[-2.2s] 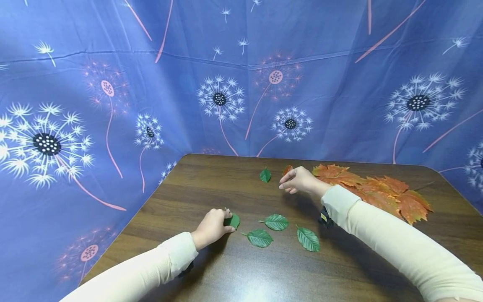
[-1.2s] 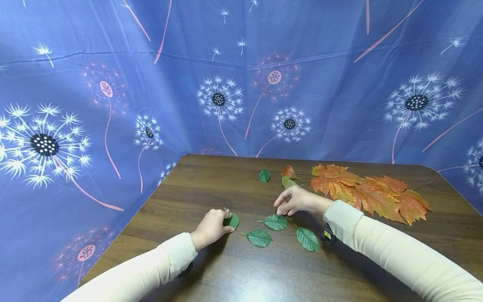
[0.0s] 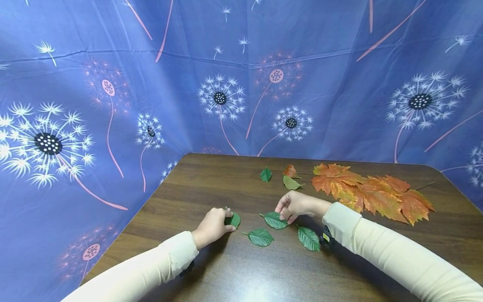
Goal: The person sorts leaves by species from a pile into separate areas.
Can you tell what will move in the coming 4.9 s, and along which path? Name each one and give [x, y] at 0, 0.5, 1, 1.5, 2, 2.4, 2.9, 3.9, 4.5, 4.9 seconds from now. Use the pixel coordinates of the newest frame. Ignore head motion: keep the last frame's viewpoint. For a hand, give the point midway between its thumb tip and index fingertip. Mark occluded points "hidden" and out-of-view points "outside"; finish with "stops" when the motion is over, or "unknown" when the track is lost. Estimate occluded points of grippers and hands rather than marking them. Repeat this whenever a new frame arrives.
green leaf: [275, 220] [273, 217] [273, 211] [274, 210] [274, 204] [267, 188] [263, 178] [258, 173] stops
right hand: [284, 219] [282, 216] [282, 211] [283, 208] [283, 203] [277, 188] [272, 179] [267, 172] stops

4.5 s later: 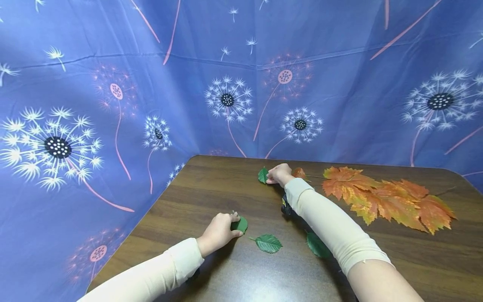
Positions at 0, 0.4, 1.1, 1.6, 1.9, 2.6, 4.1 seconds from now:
right hand: [273, 175] [273, 176] [278, 171] [283, 171] [285, 172] [293, 184] [325, 235]

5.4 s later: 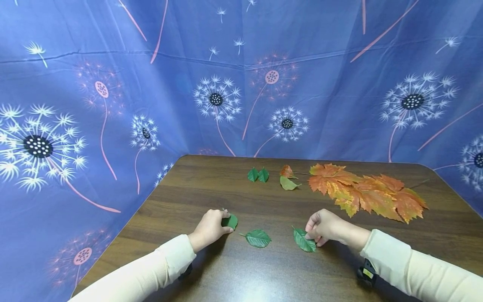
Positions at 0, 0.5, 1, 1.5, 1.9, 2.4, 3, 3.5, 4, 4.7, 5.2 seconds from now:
green leaf: [304, 240] [296, 230] [287, 220] [275, 208] [270, 200] [265, 193] [264, 191] stops
right hand: [313, 239] [305, 228] [296, 218] [285, 207] [279, 200] [275, 192] [273, 190] [272, 192] [273, 191] [273, 195] [268, 209]

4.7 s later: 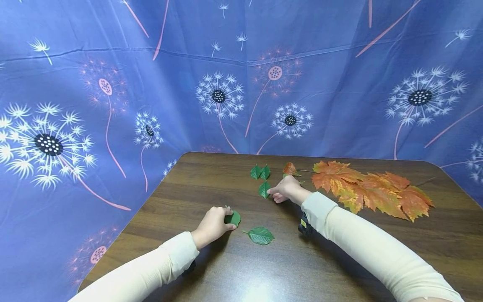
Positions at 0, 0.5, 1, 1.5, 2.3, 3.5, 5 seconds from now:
green leaf: [260, 236] [260, 236] [260, 236] [260, 236] [259, 234] [254, 201] [253, 190]
right hand: [276, 193] [271, 207] [266, 220] [267, 232] [268, 235] [263, 203] [262, 189]

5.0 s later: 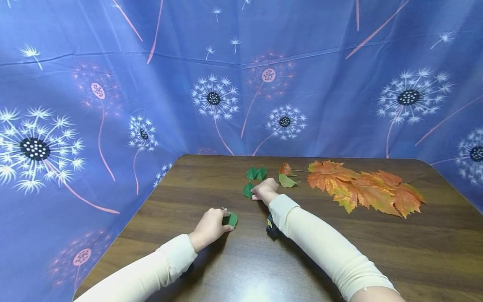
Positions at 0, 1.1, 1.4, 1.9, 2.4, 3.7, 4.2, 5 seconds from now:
green leaf: [230, 220] [231, 221] [231, 219] [228, 204] [229, 194] [236, 171] stops
left hand: [236, 223] [229, 225] [231, 221] [230, 207] [231, 195] [236, 171] [237, 171] [240, 173]

